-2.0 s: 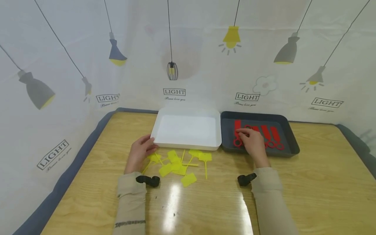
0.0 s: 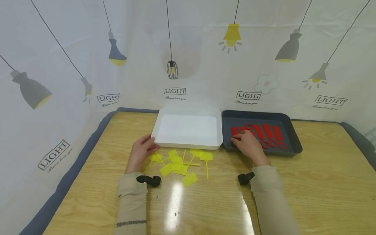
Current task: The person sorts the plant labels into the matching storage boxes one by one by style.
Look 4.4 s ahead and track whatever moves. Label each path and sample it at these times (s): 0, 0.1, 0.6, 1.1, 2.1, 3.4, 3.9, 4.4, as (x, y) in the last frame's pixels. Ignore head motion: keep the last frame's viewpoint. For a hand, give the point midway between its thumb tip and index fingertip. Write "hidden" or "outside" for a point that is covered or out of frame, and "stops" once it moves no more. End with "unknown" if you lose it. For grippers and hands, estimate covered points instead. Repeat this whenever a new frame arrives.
right hand: (230, 138) (230, 138) (230, 136) (232, 132) (267, 125) (291, 137) (291, 139) (291, 140)

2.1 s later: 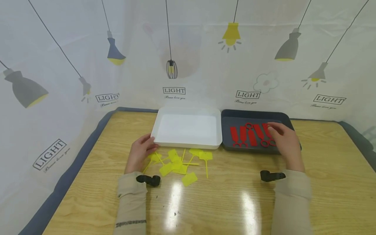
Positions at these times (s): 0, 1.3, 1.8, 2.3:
right hand: (266, 124) (291, 136) stops

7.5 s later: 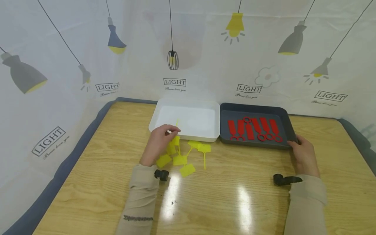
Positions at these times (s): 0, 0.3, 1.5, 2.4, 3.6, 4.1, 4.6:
yellow T-shaped plant label: (176, 139) (173, 136) (178, 128) (185, 130) stops
left hand: (179, 131) (177, 128) (181, 123) (189, 126) (192, 122) (186, 131) (181, 141)

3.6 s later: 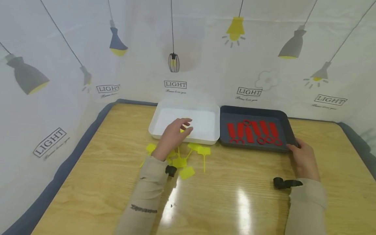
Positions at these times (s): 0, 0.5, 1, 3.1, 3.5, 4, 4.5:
yellow T-shaped plant label: (180, 163) (180, 163) (180, 163) (193, 153) (194, 137) (187, 118) (175, 111)
left hand: (192, 124) (186, 133) (181, 144) (181, 151) (183, 141) (179, 130) (175, 125)

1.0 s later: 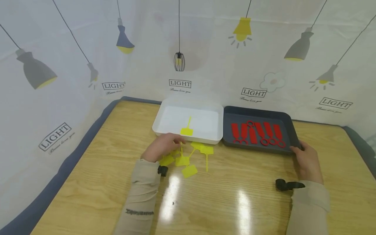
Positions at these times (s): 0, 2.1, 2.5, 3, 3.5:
yellow T-shaped plant label: (183, 161) (196, 152) (198, 136) (191, 117) (180, 110)
left hand: (184, 142) (184, 150) (186, 140) (183, 129) (178, 124)

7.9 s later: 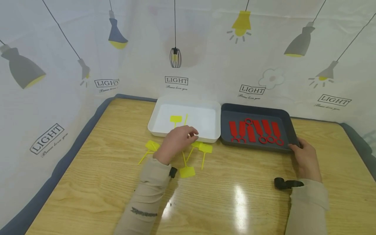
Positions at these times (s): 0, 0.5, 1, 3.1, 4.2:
yellow T-shaped plant label: (206, 148) (206, 148) (208, 149) (207, 159) (204, 159)
left hand: (198, 136) (206, 146) (209, 150) (204, 156) (203, 157)

